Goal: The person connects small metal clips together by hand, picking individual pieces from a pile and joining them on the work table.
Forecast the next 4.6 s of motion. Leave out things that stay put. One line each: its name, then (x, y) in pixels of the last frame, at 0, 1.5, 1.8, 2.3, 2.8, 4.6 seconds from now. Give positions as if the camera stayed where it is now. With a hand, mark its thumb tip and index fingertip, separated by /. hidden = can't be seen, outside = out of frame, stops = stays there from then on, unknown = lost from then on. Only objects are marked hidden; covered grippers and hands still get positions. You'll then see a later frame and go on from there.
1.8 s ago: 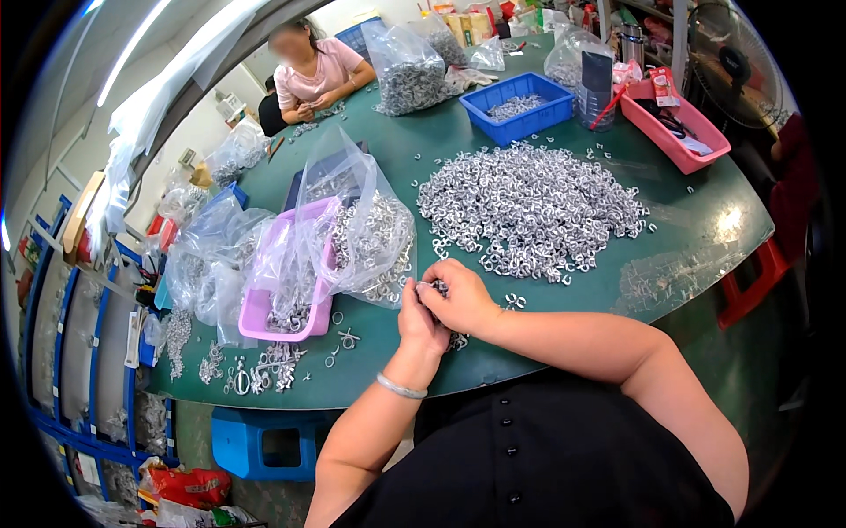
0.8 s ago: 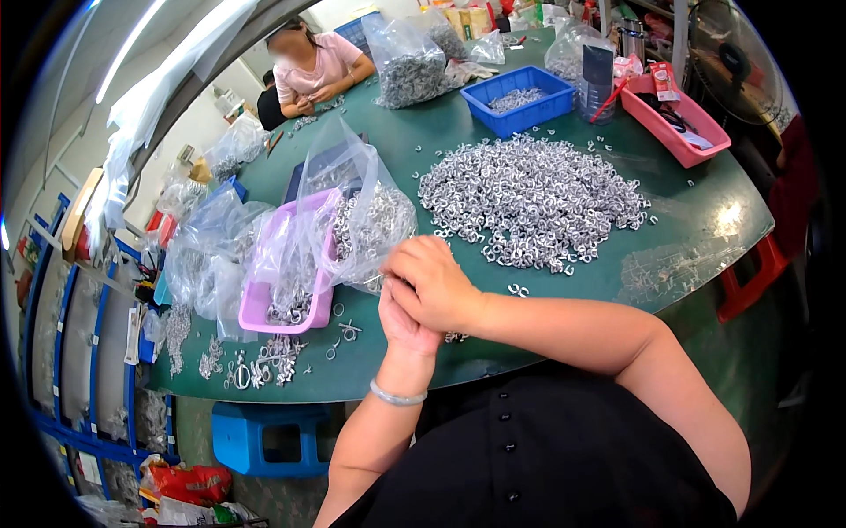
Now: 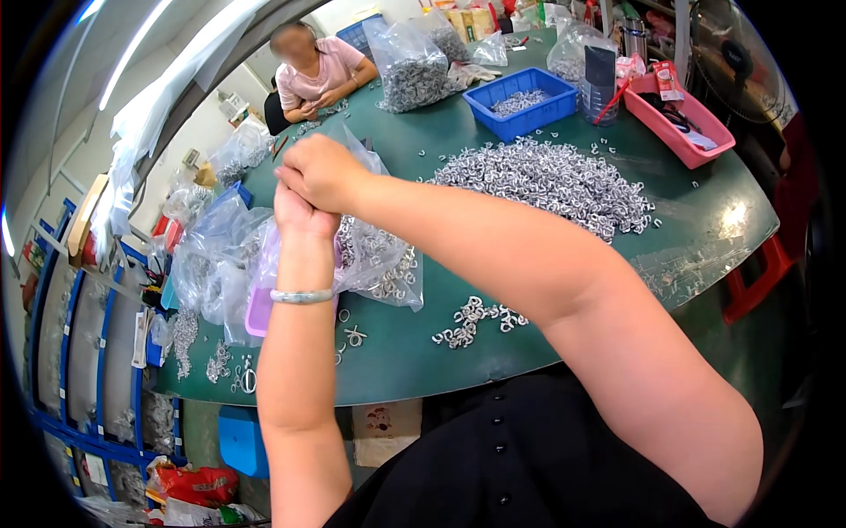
handful of small metal clips: (473, 321) (475, 320) (487, 322) (496, 315) (482, 364) (473, 392)
left hand: (283, 163)/(301, 145) (430, 376)/(446, 368) (463, 353)/(492, 347) (464, 353)/(489, 345) (469, 354)/(500, 347) (461, 357)/(487, 350)
right hand: (265, 181)/(276, 176) (446, 349)/(441, 320) (448, 355)/(441, 338) (482, 385)/(467, 376) (478, 379)/(462, 335) (478, 397)/(454, 379)

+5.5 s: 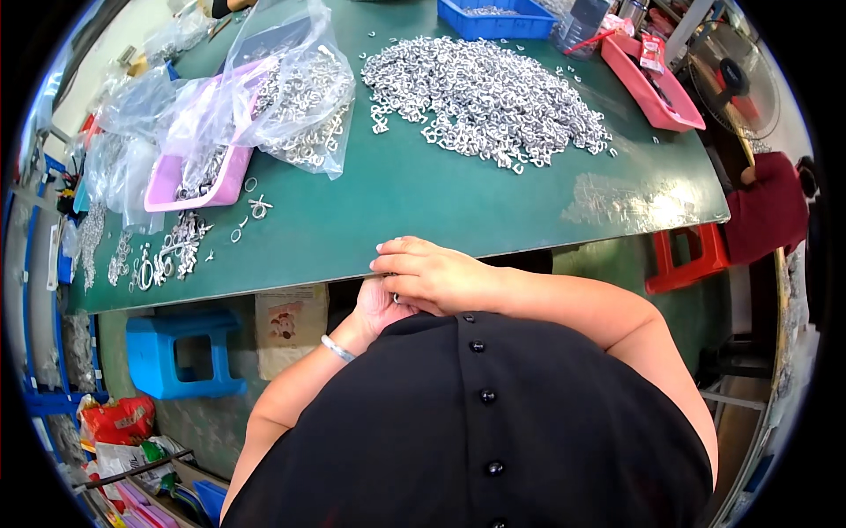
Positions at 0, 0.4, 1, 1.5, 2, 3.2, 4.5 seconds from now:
handful of small metal clips: (399, 298) (351, 268) (250, 199) hidden hidden hidden hidden
loose bunch of silver metal clips: hidden hidden hidden hidden (501, 125) (478, 146) (462, 167)
left hand: (390, 251)/(412, 245) (390, 267)/(413, 269) (241, 155)/(259, 150) (264, 24)/(275, 23) (475, 123)/(479, 90) (424, 197)/(439, 170) (402, 218)/(412, 187)
right hand: (404, 299)/(381, 282) (407, 325)/(390, 317) (298, 233)/(284, 218) (420, 60)/(408, 42) (475, 168)/(484, 120) (477, 194)/(461, 174) (459, 196)/(447, 171)

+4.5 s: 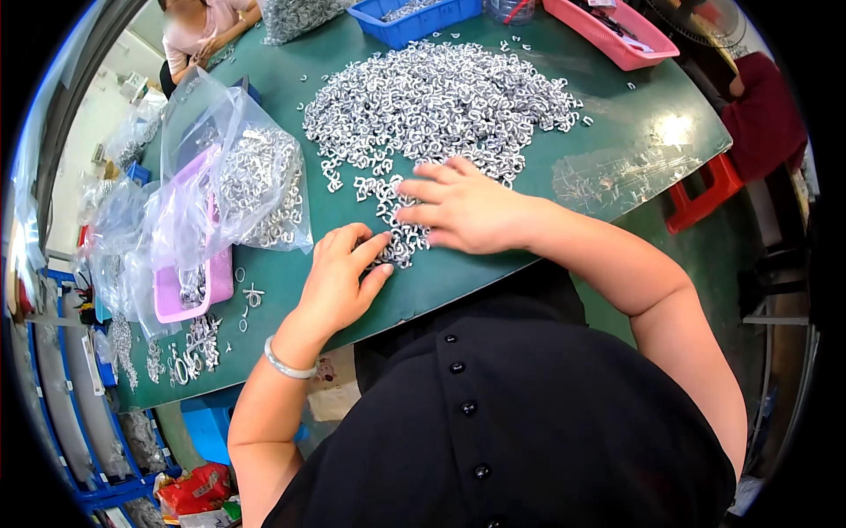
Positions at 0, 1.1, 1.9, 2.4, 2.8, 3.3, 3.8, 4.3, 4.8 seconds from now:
loose bunch of silver metal clips: (400, 235) (376, 244) (373, 252) stops
left hand: (382, 269)/(382, 236) (368, 239)/(368, 223) (370, 215)/(369, 208) (378, 232)/(379, 216) (374, 221)/(370, 215) (396, 243)/(391, 222) (403, 231)/(398, 215) (397, 234)/(397, 215) (388, 246)/(386, 228)
right hand: (431, 230)/(410, 210) (420, 212)/(399, 187) (413, 210)/(405, 203) (406, 215)/(397, 211) (411, 207)/(400, 203) (415, 217)/(405, 211) (411, 217)/(407, 209) (438, 215)/(431, 213) (486, 197)/(464, 206)

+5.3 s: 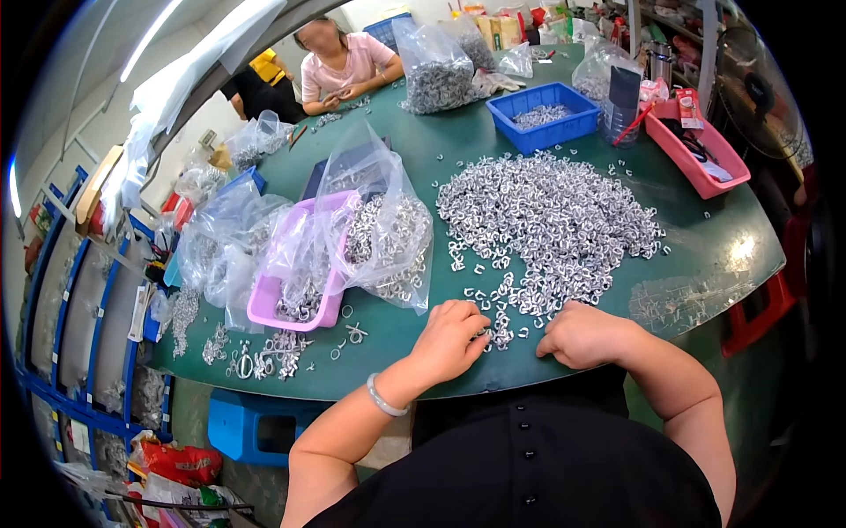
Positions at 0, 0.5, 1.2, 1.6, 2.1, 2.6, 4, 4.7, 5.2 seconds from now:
left hand: (484, 340)/(486, 324) (482, 343)/(487, 329) (478, 341)/(481, 332) (477, 342)/(481, 330) (477, 339)/(479, 332) (479, 335)/(482, 326) (469, 338)/(480, 322) (494, 323)/(495, 319) (482, 348)/(484, 345)
right hand: (558, 351)/(541, 356) (556, 350)/(542, 356) (507, 339)/(505, 333) (509, 347)/(505, 336) (513, 340)/(509, 336) (519, 328)/(513, 322) (515, 337)/(513, 331) (527, 346)/(526, 345) (524, 331)/(516, 327)

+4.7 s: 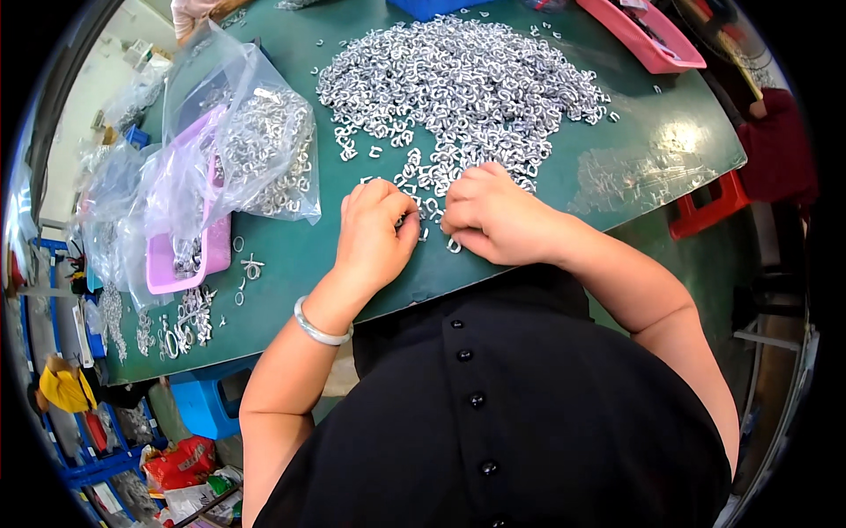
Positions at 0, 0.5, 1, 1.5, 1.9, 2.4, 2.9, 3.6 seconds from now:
left hand: (409, 216)/(408, 210) (400, 249)/(401, 245) (355, 228)/(361, 209) (359, 200)/(353, 198) (357, 214)/(356, 203) (365, 222)/(361, 208) (372, 198)/(367, 193) (372, 191)/(365, 192)
right hand: (456, 238)/(454, 237) (448, 219)/(437, 216) (439, 211)/(422, 206) (418, 194)/(391, 189) (406, 194)/(396, 189) (397, 197)/(383, 187) (383, 183)/(379, 182) (381, 178)/(375, 178)

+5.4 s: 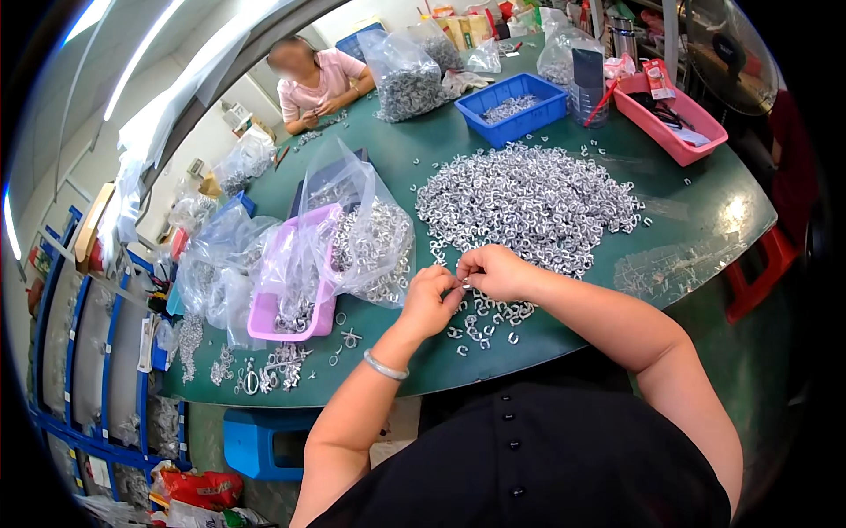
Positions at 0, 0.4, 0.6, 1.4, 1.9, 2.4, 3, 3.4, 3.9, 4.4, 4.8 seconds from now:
left hand: (460, 291)/(457, 287) (458, 293)/(455, 288) (457, 296)/(455, 289) (441, 302)/(442, 297) (428, 319)/(428, 312) (414, 358)/(405, 329) (418, 355)/(407, 324) (411, 343)/(401, 312) (418, 345)/(405, 313) stops
right hand: (471, 280)/(462, 281) (472, 282)/(463, 283) (474, 286)/(465, 287) (490, 282)/(483, 276) (563, 266)/(558, 258) (661, 249)/(660, 236) (661, 251)/(665, 237) (654, 236)/(660, 223) (655, 239)/(660, 226) (656, 240)/(662, 227) (657, 249)/(663, 235)

